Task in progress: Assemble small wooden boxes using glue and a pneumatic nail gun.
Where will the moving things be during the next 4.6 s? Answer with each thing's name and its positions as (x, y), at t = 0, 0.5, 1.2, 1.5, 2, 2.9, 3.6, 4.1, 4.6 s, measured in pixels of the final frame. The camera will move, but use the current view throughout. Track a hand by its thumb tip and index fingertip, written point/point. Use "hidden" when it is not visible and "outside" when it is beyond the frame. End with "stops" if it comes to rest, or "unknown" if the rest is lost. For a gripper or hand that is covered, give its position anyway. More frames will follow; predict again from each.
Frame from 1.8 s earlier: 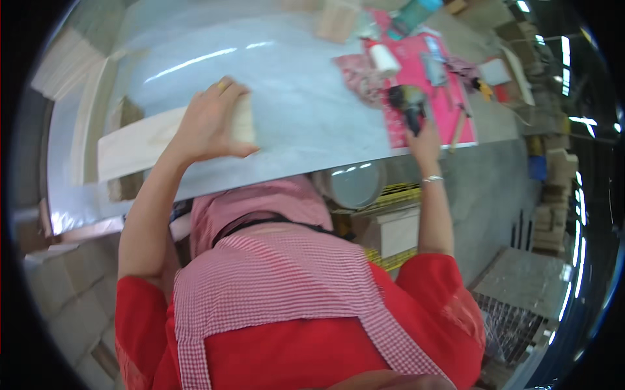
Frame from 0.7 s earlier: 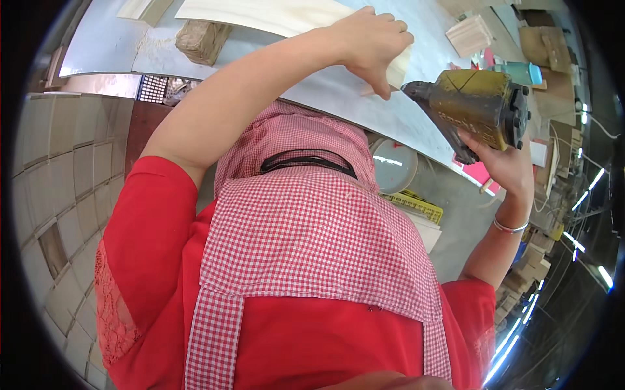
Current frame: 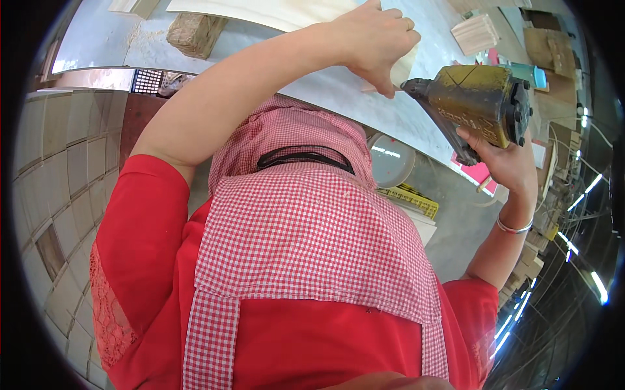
pneumatic nail gun: (474, 104) (483, 71) (484, 69) (503, 121) (474, 141) (478, 149) stops
long wooden board: (291, 12) (288, 11) (291, 16) (303, 22) outside (331, 49) (326, 29) (350, 15) (351, 18)
small wooden end panel: (369, 89) (371, 87) (374, 85) (375, 84) hidden hidden (246, 11) hidden hidden
small wooden end panel: hidden hidden hidden hidden hidden (481, 54) (416, 109) (398, 77) (397, 80)
left hand: (380, 77)/(391, 30) (385, 88)/(387, 39) (387, 94)/(388, 38) (362, 35)/outside outside (319, 94)/(316, 98) (386, 102)/(412, 63) (404, 95)/(434, 57) (406, 98)/(432, 57)
right hand: (460, 135)/(473, 107) (471, 96)/(480, 80) (471, 95)/(482, 78) (486, 140)/(495, 131) (460, 155)/(477, 149) (463, 42)/(477, 60) (407, 111)/(416, 104) (380, 87)/(415, 69) (380, 88)/(413, 69)

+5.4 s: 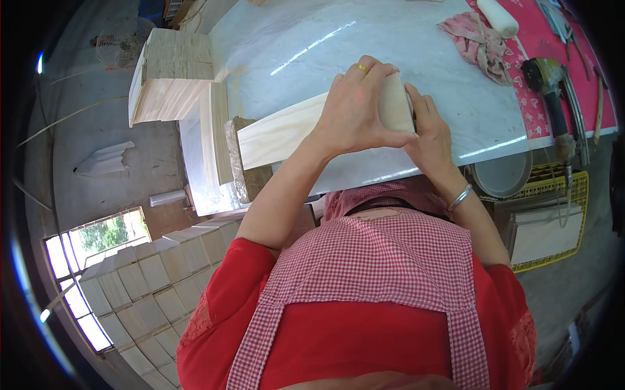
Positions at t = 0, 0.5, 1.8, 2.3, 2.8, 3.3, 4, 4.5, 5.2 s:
pneumatic nail gun: (550, 93) (550, 93) (550, 93) (548, 79) (551, 72) (493, 101) (480, 91) (452, 39) (501, 16)
long wooden board: (310, 121) (309, 123) (313, 125) (311, 119) (313, 115) (312, 118) (308, 123) (305, 125) (286, 137)
small wooden end panel: (411, 107) (413, 119) (405, 133) (386, 149) (378, 156) (378, 155) (372, 158) (366, 156) (346, 166)
left hand: (404, 134)/(393, 71) (404, 132)/(390, 70) (411, 129)/(396, 69) (417, 121)/(400, 66) (420, 118)/(404, 59) (425, 119)/(406, 64) (421, 119)/(398, 71) (423, 122)/(398, 76) (392, 103)/(354, 61)
right hand: (405, 125)/(409, 82) (408, 160)/(409, 112) (410, 163)/(417, 122) (549, 107)/(564, 91) (550, 105)/(559, 93) (501, 140)/(493, 97) (491, 126)/(484, 77) (466, 70)/(461, 34) (508, 50)/(509, 24)

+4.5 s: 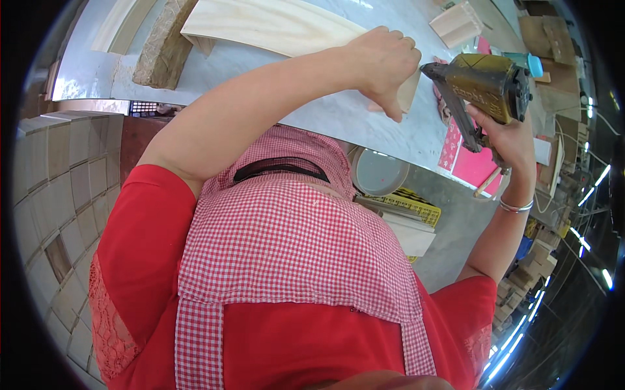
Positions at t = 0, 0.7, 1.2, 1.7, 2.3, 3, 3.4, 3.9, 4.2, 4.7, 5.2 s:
pneumatic nail gun: (478, 90) (497, 102) (472, 150) (475, 156) stops
white glue bottle with red nozzle: (470, 83) (470, 83) (470, 83) (467, 77) (460, 70) (284, 59) (284, 26) (285, 26) (435, 65) (463, 150) (465, 120)
long wooden board: (303, 31) (298, 25) (313, 63) (306, 70) (298, 70) stops
small wooden end panel: (200, 45) (197, 44) (212, 17) (202, 45) (195, 34) stops
small wooden end panel: (377, 106) (387, 105) (430, 76) (416, 84) (398, 89) stops
left hand: (391, 108)/(399, 63) (392, 79)/(395, 28) (318, 100)/(324, 92) (328, 103)/(334, 64) (348, 101)/(351, 63) (338, 97)/(334, 63) (335, 101)/(333, 63) (334, 104)/(333, 65) (322, 95)/(327, 53) (294, 82)/(309, 42) unknown
right hand: (468, 109)/(478, 89) (483, 116)/(492, 106) (463, 164)/(480, 154) (461, 80)/(477, 85) (472, 81)/(475, 69) (295, 74)/(337, 28) (298, 37)/(336, 2) (301, 31)/outside (450, 75)/(464, 65) (471, 156)/(485, 141) (468, 121)/(485, 113)

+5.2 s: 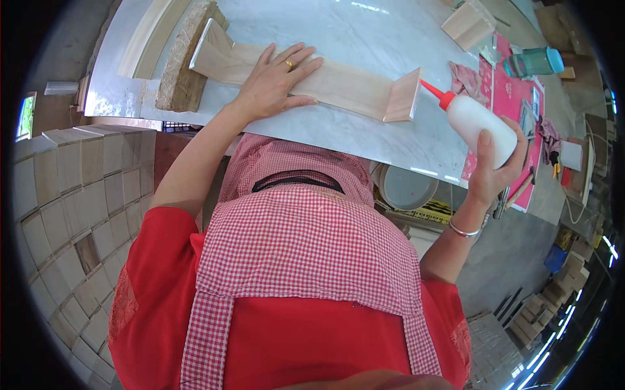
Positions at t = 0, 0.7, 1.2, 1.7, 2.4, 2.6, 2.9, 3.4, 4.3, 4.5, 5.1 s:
white glue bottle with red nozzle: (479, 128) (499, 87) (490, 82) stops
long wooden board: (312, 80) (312, 80) (312, 80) (312, 80) (312, 80) (312, 80) (312, 80) (309, 88) (303, 102) (301, 103) (309, 105)
small wooden end panel: (403, 97) (403, 97) (403, 97) (403, 97) (403, 97) (403, 97) (400, 94) (397, 91) (379, 91) stops
long wooden board: hidden hidden (163, 11) outside (307, 8) (266, 17) (271, 29) (250, 55) (276, 55) stops
right hand: (485, 128)/(505, 118) (497, 90)/(511, 102) (499, 90)/(507, 95) (477, 52)/(477, 45) (437, 66)/(455, 43) (430, 73)/(453, 49) (427, 101)/(447, 73) (384, 129)/(414, 75) (358, 120)/(384, 64) (358, 120)/(384, 64) (355, 120)/(395, 61)

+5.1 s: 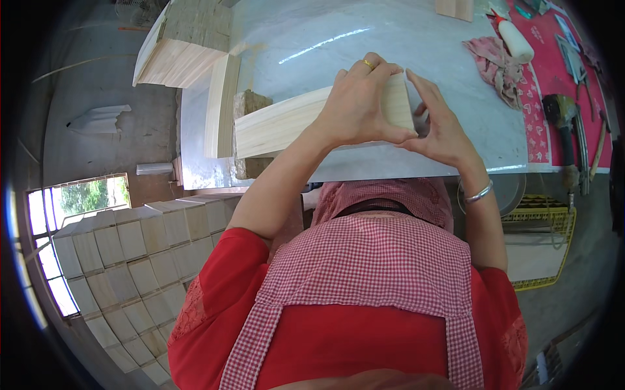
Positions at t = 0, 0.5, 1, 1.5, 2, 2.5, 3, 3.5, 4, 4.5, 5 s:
pneumatic nail gun: (563, 123) (563, 123) (563, 123) (563, 123) (563, 123) (566, 115) (538, 105) (491, 103) (489, 81) (469, 38) (476, 31)
small wooden end panel: (411, 107) (410, 106) (410, 107) (408, 112) (408, 122) (408, 133) (408, 133) (408, 133) hidden hidden hidden
long wooden board: (310, 116) (310, 115) (311, 115) (308, 115) (313, 115) (316, 106) (317, 104) (318, 107) stops
left hand: (404, 133)/(396, 71) (404, 130)/(395, 71) (402, 131)/(395, 72) (403, 133)/(392, 70) (404, 127)/(395, 68) (415, 124)/(403, 66) (418, 126)/(407, 69) (426, 125)/(411, 74) (423, 122)/(394, 70) (427, 127)/(393, 77) (423, 137)/(403, 96)
right hand: (400, 144)/(408, 74) (397, 169)/(411, 98) (389, 142)/(402, 76) (403, 160)/(411, 112) (478, 139)/(481, 131) (563, 132)/(577, 122) (541, 131)/(545, 104) (498, 141)/(496, 99) (501, 116)/(490, 76) (480, 69)/(474, 37) (489, 67)/(487, 33)

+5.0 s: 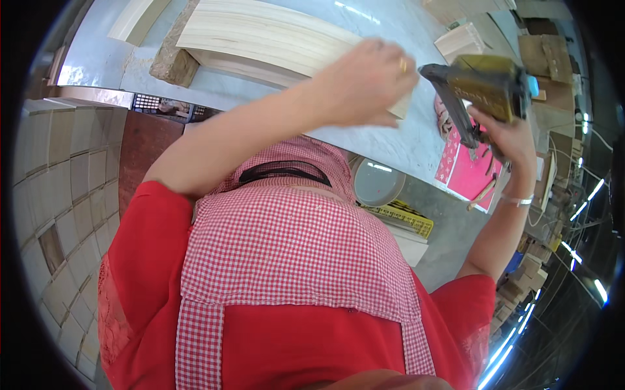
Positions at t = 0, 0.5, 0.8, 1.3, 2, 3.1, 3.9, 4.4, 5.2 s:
pneumatic nail gun: (480, 91) (499, 162) (504, 148) (491, 91) (430, 34) (448, 28) (455, 43) (429, 66) (520, 90)
long wooden board: (273, 73) (351, 109) (358, 111) (358, 111) (358, 111) (358, 111) (376, 116) (379, 113) (346, 110)
small wooden end panel: (197, 56) (260, 68) (317, 58) (321, 66) (326, 71) (330, 63) (345, 66) (348, 60) (314, 36)
small wooden end panel: hidden (424, 131) (432, 146) (432, 146) (432, 146) (432, 146) (440, 145) (442, 142) (436, 131)
long wooden board: (298, 43) (353, 66) (388, 81) (388, 81) (390, 91) (387, 83) (394, 84) (394, 78) (378, 57)
left hand: (391, 124)/(401, 86) (343, 111)/(344, 80) (350, 162)/(357, 131) (335, 33)/(342, 44) (347, 39)/(340, 45) (328, 94)/(347, 32) (345, 80)/(339, 36) (338, 66)/(340, 35) (309, 54)/(308, 34)
right hand: (472, 113)/(482, 95) (487, 180)/(500, 162) (493, 167)/(503, 153) (486, 127)/(494, 102) (431, 75)/(440, 45) (446, 74)/(456, 43) (450, 88)/(460, 60) (433, 110)/(435, 79) (505, 114)/(510, 123)

